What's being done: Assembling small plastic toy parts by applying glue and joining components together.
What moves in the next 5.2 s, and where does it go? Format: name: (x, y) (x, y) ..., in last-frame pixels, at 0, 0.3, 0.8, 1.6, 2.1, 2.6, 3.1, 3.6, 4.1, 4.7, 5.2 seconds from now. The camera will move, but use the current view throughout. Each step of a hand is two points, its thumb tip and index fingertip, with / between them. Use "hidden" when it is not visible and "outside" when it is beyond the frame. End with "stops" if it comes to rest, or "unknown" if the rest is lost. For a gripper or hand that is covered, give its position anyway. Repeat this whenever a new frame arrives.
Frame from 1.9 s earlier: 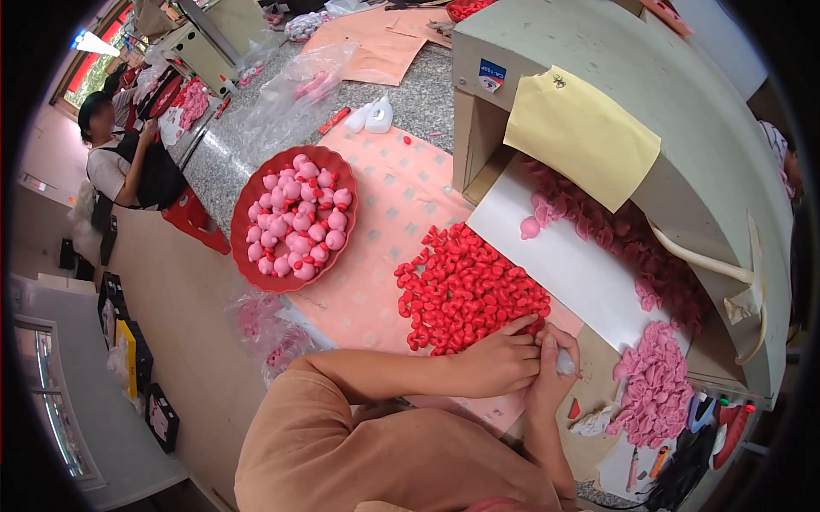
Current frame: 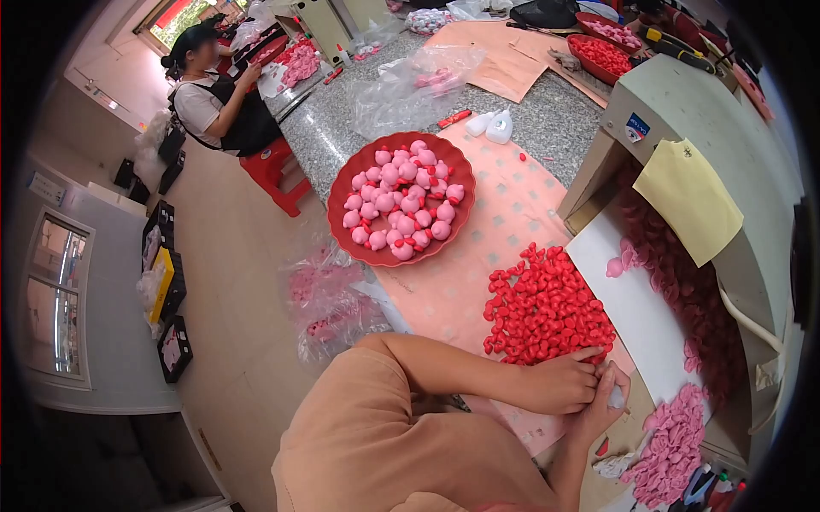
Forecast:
small translucent glue bottle: (615, 397) (615, 398) (609, 398) (617, 472) (617, 477) (617, 482) (595, 450) (638, 418) (627, 392) (644, 403) (642, 410)
pink plastic half shell: hidden hidden hidden hidden hidden hidden hidden (630, 306) (616, 335) (614, 353) (613, 355)
left hand: (579, 406)/(588, 398) (579, 407)/(587, 400) (577, 405)/(577, 401) (574, 401)/(582, 396) (595, 450)/(603, 447) (612, 436)/(629, 428) (677, 355)/(685, 343) (637, 307)/(643, 305) (614, 320)/(629, 312) (611, 341)/(628, 333) (610, 340)/(627, 332)
right hand: (611, 373)/(607, 370) (612, 374)/(605, 377) (622, 382)/(605, 380) (630, 464)/(625, 457) (647, 438)/(646, 428) (618, 462)/(624, 454) (584, 441)/(598, 431) (628, 404)/(633, 396) (614, 380)/(624, 379) (626, 400)/(639, 386) (630, 405)/(641, 389)

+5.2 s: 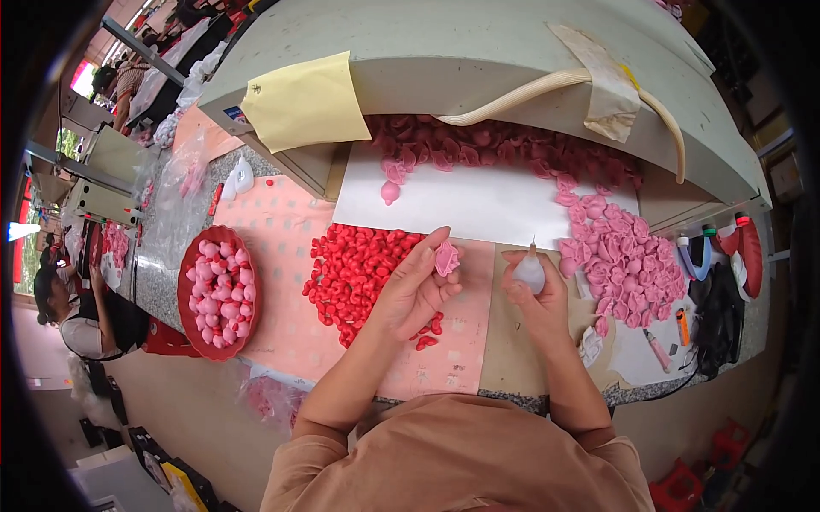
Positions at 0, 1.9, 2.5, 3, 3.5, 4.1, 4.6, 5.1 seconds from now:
small translucent glue bottle: (529, 273) (521, 257) (520, 269) (507, 280) (508, 279) (505, 288) (508, 287) (500, 287)
pink plastic half shell: (446, 259) (446, 260) (457, 267) (461, 267) (464, 265) hidden hidden hidden
small red plastic piece: hidden (494, 248) (489, 264) (477, 267) (479, 267) (493, 265) (498, 267) (483, 274)
left hand: (425, 253)/(444, 229) (441, 259)/(450, 242) (453, 266)/(462, 247) (462, 273)/(466, 247) (462, 271)/(463, 259) (472, 273)/(484, 260) (474, 278)/(492, 262) (464, 276)/(482, 254)
right hand: (508, 281)/(508, 257) (493, 254)/(489, 236) (491, 266)/(488, 244) (477, 276)/(475, 253) (479, 277)/(478, 261) (493, 266)/(485, 266) (493, 271)/(487, 267) (489, 275)/(477, 269)

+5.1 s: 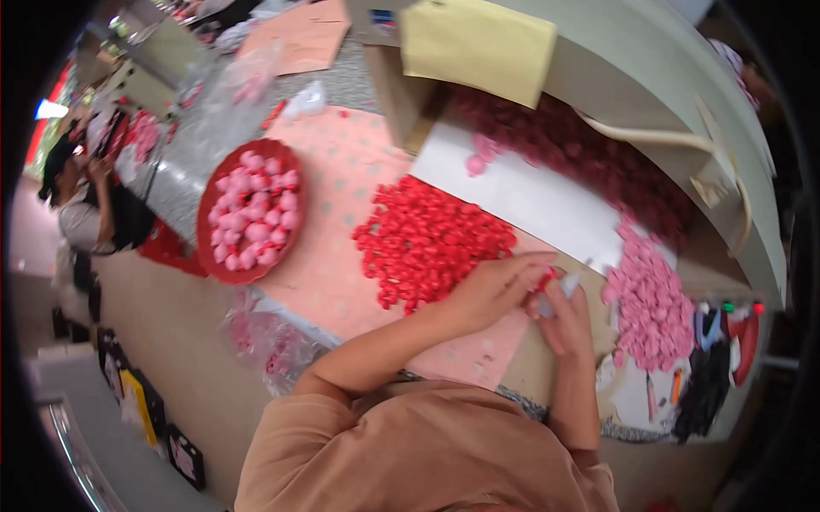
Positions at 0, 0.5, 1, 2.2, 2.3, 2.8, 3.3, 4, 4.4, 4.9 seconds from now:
small translucent glue bottle: (556, 294) (557, 293) (559, 295) (582, 283) (593, 284) (608, 303) (594, 301) stops
pink plastic half shell: hidden (541, 275) (539, 279) (516, 240) (523, 248) (535, 280) stops
small red plastic piece: (548, 276) (545, 283) (545, 285) (504, 244) (512, 252) (522, 273) stops
left hand: (537, 272)/(555, 258) (536, 276)/(551, 272) (532, 273)/(549, 273) (490, 219)/(520, 216) (500, 227)/(528, 225) (519, 252)/(544, 263) (522, 256)/(544, 264) unknown
right hand: (551, 280)/(539, 271) (535, 289)/(530, 276) (533, 290)/(529, 278) (564, 285)/(573, 273) (581, 284)/(588, 275) (610, 305)/(613, 292) (585, 300)/(598, 295) (581, 300)/(594, 293) (578, 299)/(593, 293) unknown

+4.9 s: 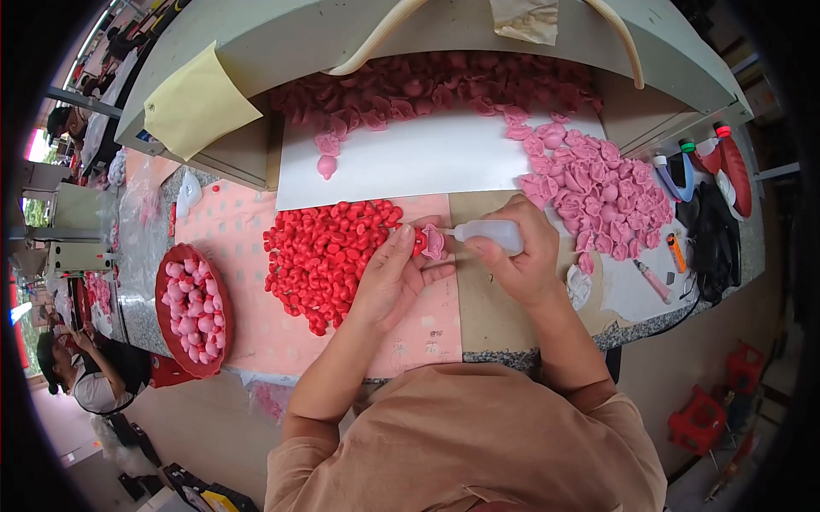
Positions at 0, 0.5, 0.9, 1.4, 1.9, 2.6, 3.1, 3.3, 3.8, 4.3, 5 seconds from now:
pink plastic half shell: (432, 240) (433, 241) (431, 241) (430, 240) (429, 237) (429, 226) (426, 218) stops

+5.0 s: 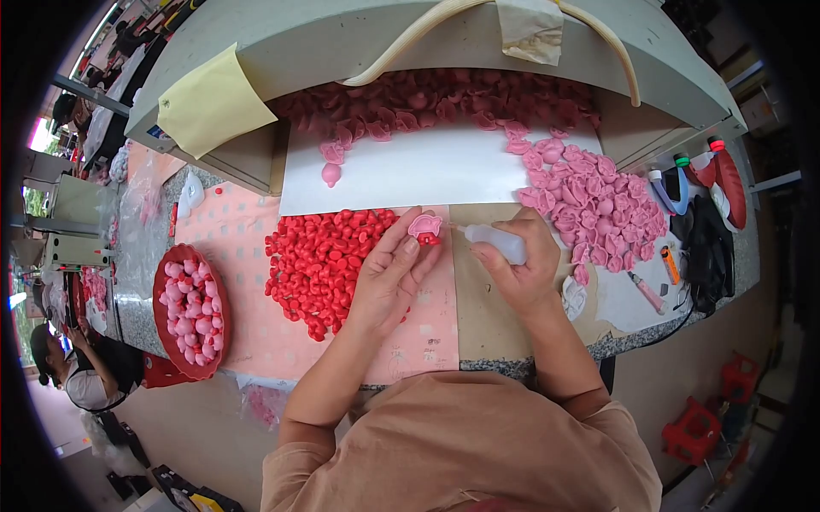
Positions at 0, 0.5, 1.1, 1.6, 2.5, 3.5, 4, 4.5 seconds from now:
small translucent glue bottle: (497, 242) (496, 243) (492, 246) (489, 250) (509, 231) (500, 236) (481, 223) (415, 251)
pink plastic half shell: (424, 225) (425, 226) (426, 226) (423, 225) (418, 222) (426, 230) (338, 203) (306, 203)
small red plastic piece: (428, 238) (428, 240) (429, 239) (427, 239) (419, 234) (421, 243) (330, 216) (296, 216)
left hand: (412, 241)/(417, 212) (413, 243)/(417, 212) (414, 245)/(417, 212) (411, 242)/(410, 209) (405, 239)/(408, 207) (404, 238)/(419, 211) (308, 215)/(329, 187) (281, 220)/(301, 200)
right hand: (474, 245)/(498, 229) (472, 246)/(495, 231) (469, 252)/(491, 235) (462, 258)/(486, 237) (510, 228)/(513, 223) (485, 239)/(497, 228) (461, 224)/(474, 213) (417, 256)/(406, 240)

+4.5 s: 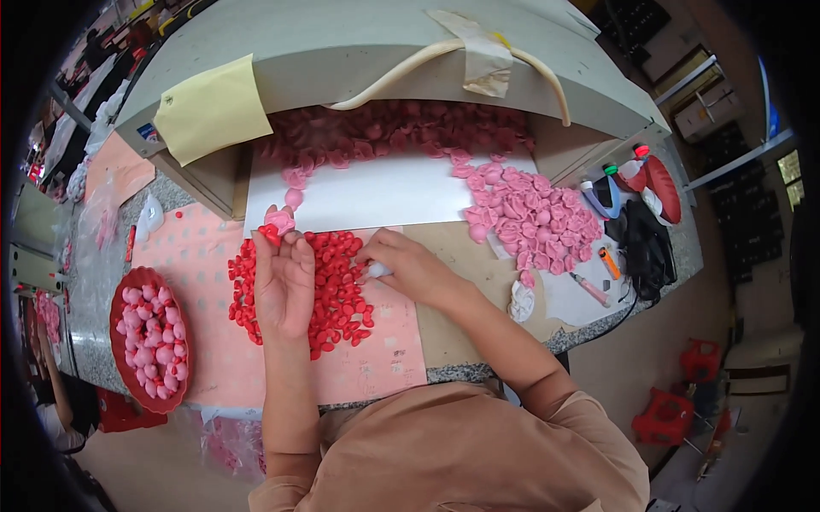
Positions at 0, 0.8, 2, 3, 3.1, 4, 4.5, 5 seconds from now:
small translucent glue bottle: (377, 269) (485, 212) (445, 254) (450, 256) (452, 259) (446, 268) stops
pink plastic half shell: (279, 220) (348, 229) (363, 227) (389, 256) (395, 256) (401, 260) (401, 261) (409, 268)
small red plastic piece: (269, 233) (338, 236) (354, 238) (378, 262) (383, 262) (393, 264) (395, 266) (399, 269)
pink plastic half shell: hidden hidden (424, 250) (412, 252) (415, 252) (409, 259) (408, 261) (416, 265)
left hand: (255, 236)/(274, 217) (317, 234)/(341, 217) (334, 233)/(357, 209) (364, 252)/(385, 238) (368, 253)/(389, 240) (379, 257)/(396, 244) (382, 259)/(397, 244) (390, 268)/(397, 255)
right hand: (379, 274)/(368, 259) (467, 216)/(472, 209) (434, 257)/(427, 238) (422, 264)/(418, 234) (421, 267)/(417, 236) (412, 278)/(408, 246) (410, 278)/(406, 248) (418, 277)/(408, 250)

